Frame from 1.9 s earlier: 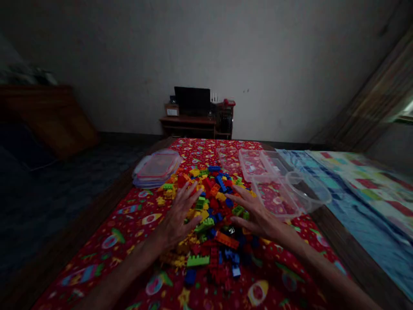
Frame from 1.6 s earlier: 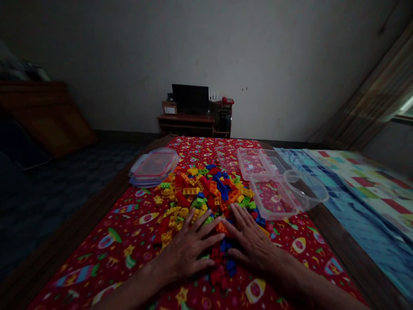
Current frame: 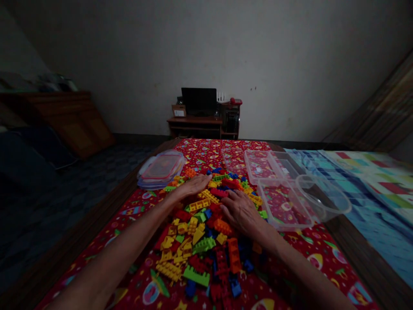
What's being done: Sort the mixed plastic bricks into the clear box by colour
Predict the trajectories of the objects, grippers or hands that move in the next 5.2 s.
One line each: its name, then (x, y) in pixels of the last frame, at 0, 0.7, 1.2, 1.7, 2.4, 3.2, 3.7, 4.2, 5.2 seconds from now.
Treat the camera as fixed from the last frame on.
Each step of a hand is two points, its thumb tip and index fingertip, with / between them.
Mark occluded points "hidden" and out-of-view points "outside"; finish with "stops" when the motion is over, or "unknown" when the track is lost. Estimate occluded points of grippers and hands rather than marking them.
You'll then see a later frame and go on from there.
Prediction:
bunch of red bricks: hidden hidden hidden hidden (219, 202) (219, 202) (219, 202) (219, 202) (211, 205)
left hand: (211, 176)/(211, 181) (179, 195)/(184, 188) (209, 194)/(214, 188) (211, 225)/(218, 199) (207, 200)/(207, 195) (204, 199)/(208, 197) (204, 201)/(209, 197) (205, 200)/(210, 197) (206, 214)/(203, 208)
right hand: (223, 207)/(222, 207) (236, 197)/(234, 201) (234, 199)/(228, 196) (230, 212)/(219, 204) (235, 197)/(232, 192) (244, 174)/(242, 178) (245, 174)/(243, 177) unknown

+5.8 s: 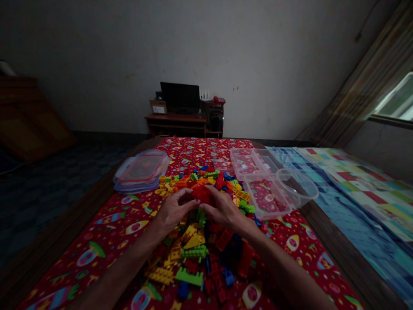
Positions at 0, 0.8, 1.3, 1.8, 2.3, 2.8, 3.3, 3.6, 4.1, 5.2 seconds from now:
bunch of red bricks: (201, 195) (269, 170) (262, 180) (257, 190) stops
bunch of yellow bricks: hidden hidden (196, 197) (198, 198) (194, 198) (201, 192) (200, 193) (202, 195) (247, 171) (248, 170)
left hand: (201, 200)/(196, 197) (194, 196)/(197, 197) (194, 198)/(198, 197) (189, 199)/(195, 189) (194, 200)/(193, 182) (191, 195)/(197, 189) (191, 197)/(193, 180) (192, 198)/(196, 182) (189, 194)/(196, 183) (189, 196)/(188, 183)
right hand: (200, 207)/(198, 192) (268, 175)/(266, 169) (251, 177)/(247, 171) (215, 204)/(214, 209) (211, 203)/(204, 197) (211, 196)/(209, 196) (209, 196)/(205, 192) (208, 197)/(206, 192) (251, 164)/(252, 159) (222, 191)/(217, 193)

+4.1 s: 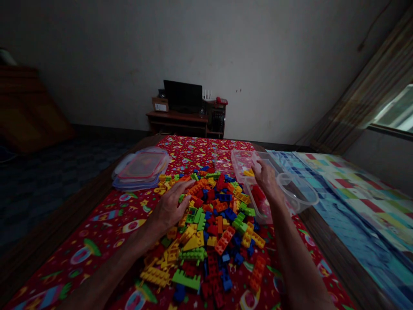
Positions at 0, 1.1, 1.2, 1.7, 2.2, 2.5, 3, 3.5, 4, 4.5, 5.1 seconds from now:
bunch of small green bricks: hidden (199, 216) (199, 216) (195, 217) (190, 218) (196, 211) (198, 210) (209, 188) (210, 187) (209, 189) (269, 169)
left hand: (190, 194)/(197, 183) (190, 196)/(189, 182) (192, 196)/(191, 183) (190, 197)/(190, 186) (190, 197)/(191, 187) (190, 197)/(192, 186) (190, 200)/(193, 187) (195, 199)/(195, 187) (197, 201)/(199, 185) (201, 202)/(198, 181) (201, 215)/(209, 213)
right hand: (253, 166)/(254, 161) (223, 192)/(218, 194) (222, 196)/(216, 195) (192, 220)/(187, 213) (197, 223)/(192, 217) (197, 212)/(201, 206) (202, 216)/(200, 207) (209, 194)/(207, 189) (213, 186)/(211, 189) (211, 194)/(207, 188) (266, 156)/(266, 152)

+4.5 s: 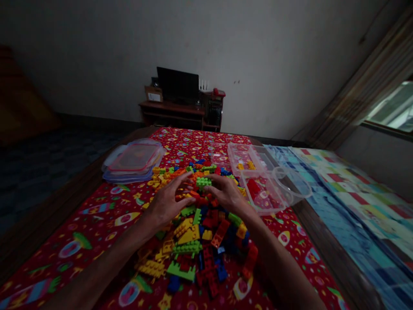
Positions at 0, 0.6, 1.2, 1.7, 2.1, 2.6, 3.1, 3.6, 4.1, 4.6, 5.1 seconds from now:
bunch of small green bricks: (203, 183) (265, 164) stops
green brick: hidden (198, 216) (179, 193) (180, 197) (186, 201) (189, 196) (193, 192) (207, 182) (269, 156) hidden hidden
left hand: (195, 196)/(193, 174) (195, 209)/(204, 207) (178, 188)/(182, 187) (177, 191)/(185, 180) (187, 195)/(189, 194) (186, 190)/(186, 192) (188, 192)/(186, 197) (192, 192)/(190, 197) (192, 201)/(195, 202) (180, 193)/(184, 190) (181, 196)/(185, 188)
right hand: (206, 187)/(202, 182) (262, 151)/(262, 147) (211, 196)/(204, 194) (205, 202)/(205, 206) (196, 203)/(193, 193) (201, 198)/(197, 186) (197, 202)/(194, 200) (212, 185)/(216, 192) (268, 156)/(270, 156) (220, 188)/(216, 186) (222, 191)/(215, 184)

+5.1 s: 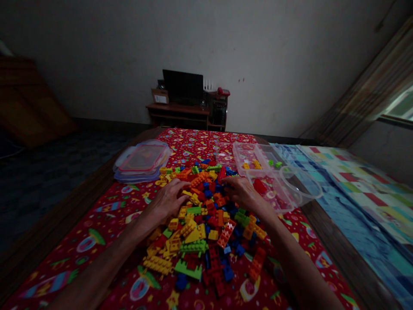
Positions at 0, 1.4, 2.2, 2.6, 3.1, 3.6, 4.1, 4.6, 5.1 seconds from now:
pile of mixed plastic bricks: (202, 224) (202, 224) (202, 224) (202, 224) (201, 217) (203, 214) (204, 219) (201, 214) (202, 213)
bunch of blue bricks: (209, 191) (220, 184) (246, 170) (304, 167) (291, 192) stops
left hand: (187, 195)/(191, 188) (207, 198)/(212, 191) (212, 199)/(207, 197) (221, 220)/(229, 219) (248, 297)/(256, 287) (232, 253)/(233, 252) (207, 195)/(211, 189) (202, 294)/(218, 284) (207, 199)/(214, 185)
right hand: (228, 191)/(221, 183) (231, 196)/(222, 182) (246, 177)/(241, 167) (301, 172)/(301, 164) (314, 164)/(310, 161) (301, 160)/(294, 160) (240, 186)/(235, 187) (236, 192)/(230, 192) (232, 195)/(229, 197)

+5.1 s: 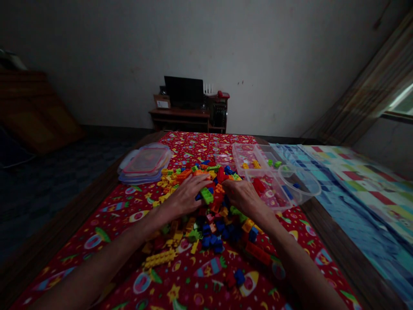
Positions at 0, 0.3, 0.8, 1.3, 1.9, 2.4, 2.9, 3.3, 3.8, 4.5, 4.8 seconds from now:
bunch of long green bricks: hidden (166, 217) (166, 217) (178, 197) (208, 197) (204, 200) (211, 187) (210, 189) (216, 183) (270, 150) (275, 165)
left hand: (206, 198)/(213, 185) (207, 186)/(209, 175) (180, 188)/(183, 178) (183, 194)/(183, 190) (203, 188)/(203, 184) (200, 191)/(204, 184) (206, 187)/(202, 185) (208, 188)/(201, 186) (206, 188)/(207, 183) (191, 184)/(196, 182) (193, 195)/(200, 182)
right hand: (230, 194)/(227, 196) (226, 196)/(219, 192) (218, 196)/(207, 189) (221, 196)/(215, 182) (221, 194)/(215, 193) (219, 207)/(208, 205) (221, 184)/(218, 185) (210, 195)/(208, 187) (222, 185)/(219, 181) (276, 147)/(276, 148) (270, 143)/(267, 143)

